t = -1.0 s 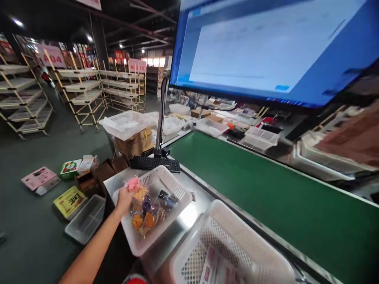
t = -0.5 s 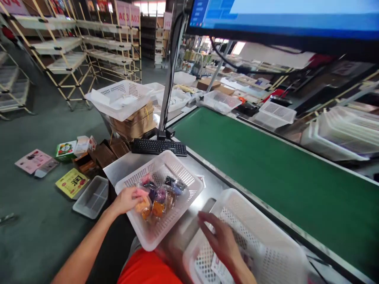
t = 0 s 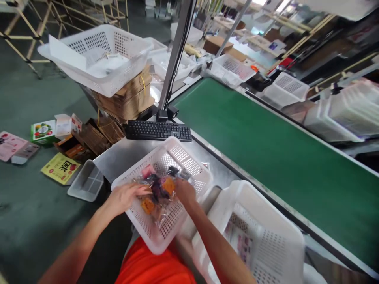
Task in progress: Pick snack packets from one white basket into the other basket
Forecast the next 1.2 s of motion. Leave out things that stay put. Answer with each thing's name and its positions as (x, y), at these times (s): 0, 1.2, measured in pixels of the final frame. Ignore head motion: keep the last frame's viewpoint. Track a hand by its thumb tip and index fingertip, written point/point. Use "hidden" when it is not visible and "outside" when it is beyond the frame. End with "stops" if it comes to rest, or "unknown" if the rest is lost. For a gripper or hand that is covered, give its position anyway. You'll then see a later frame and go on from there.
yellow snack packet: (168, 185) (165, 163)
left hand: (136, 190)/(143, 189) (134, 188)/(140, 181)

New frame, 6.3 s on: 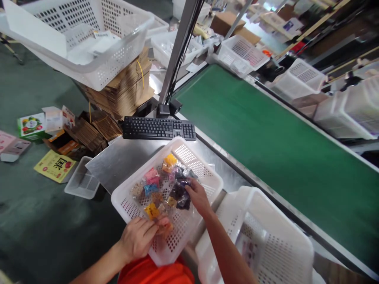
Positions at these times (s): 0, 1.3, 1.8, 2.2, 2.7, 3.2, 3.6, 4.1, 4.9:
orange snack packet: hidden (153, 258) outside outside (151, 276) (150, 275) (149, 265) (144, 269) (150, 277)
dark brown snack packet: (177, 192) (161, 250) (159, 272) (162, 266) (162, 260) (161, 258) (157, 249) (153, 252) (158, 261)
golden brown snack packet: hidden (156, 198) (156, 198) (158, 202) (160, 204) (162, 208) (165, 212) (178, 232) (160, 202)
salmon pink snack packet: (164, 224) (157, 231) stops
left hand: (155, 233)/(161, 228) (150, 266)/(155, 263) outside (142, 282)/outside (141, 273)/(156, 276) (142, 278)/(157, 278) (138, 272)/(153, 266) (139, 272)/(143, 267) (142, 278)/(155, 279)
right hand: (185, 185)/(184, 177) (166, 243)/(159, 234) unknown

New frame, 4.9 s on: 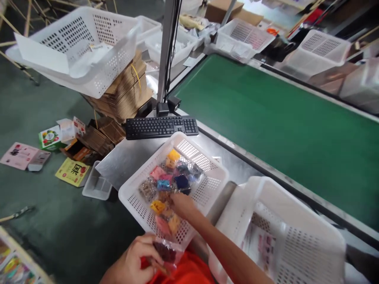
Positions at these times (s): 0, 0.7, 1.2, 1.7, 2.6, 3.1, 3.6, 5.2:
orange snack packet: (159, 267) (156, 263) (161, 265) (165, 270) (159, 253) (159, 252) (159, 251) (129, 207)
dark brown snack packet: (166, 252) (165, 250) (167, 250) (173, 257) (166, 237) (163, 235) (160, 233) hidden
golden brown snack packet: (166, 197) (169, 198) (171, 199) (194, 211) (193, 211) (184, 212) (172, 242) hidden
left hand: (151, 267)/(163, 268) (149, 265)/(161, 264) (151, 267)/(164, 268) (154, 271)/(166, 272) (158, 257)/(162, 254) unknown
right hand: (174, 203)/(172, 206) (162, 185)/(155, 182) (179, 203)/(176, 205) (199, 207)/(202, 212) (204, 212)/(197, 207) (194, 212)/(190, 207) (174, 243)/(174, 238) (157, 248)/(155, 241)

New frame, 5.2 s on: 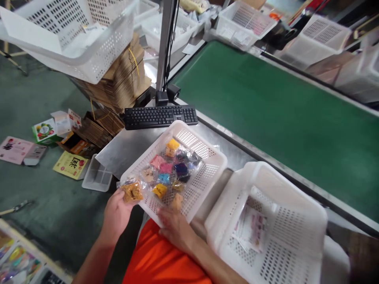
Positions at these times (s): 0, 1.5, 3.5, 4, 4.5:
orange snack packet: (132, 192) (138, 193) (150, 213) (150, 207) (153, 201)
peach snack packet: (177, 202) (184, 208) (159, 195) (157, 193) (160, 188)
black snack packet: (182, 157) (182, 157) (182, 157) (182, 157) (187, 165)
left hand: (126, 190)/(129, 186) (133, 190)/(135, 185) (143, 204)/(146, 201) (145, 198)/(149, 199) (147, 194)/(150, 195)
right hand: (160, 229)/(158, 223) (187, 211)/(183, 206) (164, 210)/(161, 212) (187, 162)/(185, 154) (190, 170)/(189, 167)

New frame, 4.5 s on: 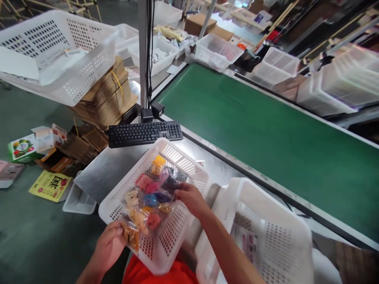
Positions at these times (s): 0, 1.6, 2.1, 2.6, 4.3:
orange snack packet: (131, 235) hidden (136, 232) (134, 232) (114, 265)
peach snack packet: (139, 219) hidden (144, 218) (145, 218) (125, 257)
black snack packet: (171, 185) (161, 211) stops
dark green snack packet: (181, 177) (173, 173) (177, 171) (195, 217) (179, 169)
right hand: (174, 191)/(173, 187) (178, 177)/(175, 175) (182, 172)/(182, 174) (200, 211)/(205, 221) (184, 172)/(184, 168)

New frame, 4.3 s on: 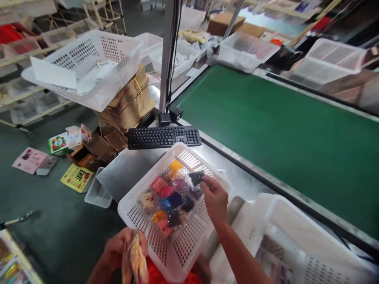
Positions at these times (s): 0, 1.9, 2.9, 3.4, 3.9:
orange snack packet: (127, 264) hidden hidden (155, 239) (154, 244)
peach snack packet: (138, 259) hidden hidden (157, 216) (159, 220)
yellow snack packet: (175, 167) (175, 167) (175, 167) (175, 165) (181, 179)
yellow snack packet: (159, 216) (169, 204) (167, 205) (158, 209) (149, 213)
dark green snack packet: (196, 177) (195, 189) (195, 189) hidden hidden
right hand: (202, 181)/(201, 177) (174, 209)/(174, 192) (173, 219)/(178, 197) (175, 175)/(175, 168) (190, 177)/(189, 175)

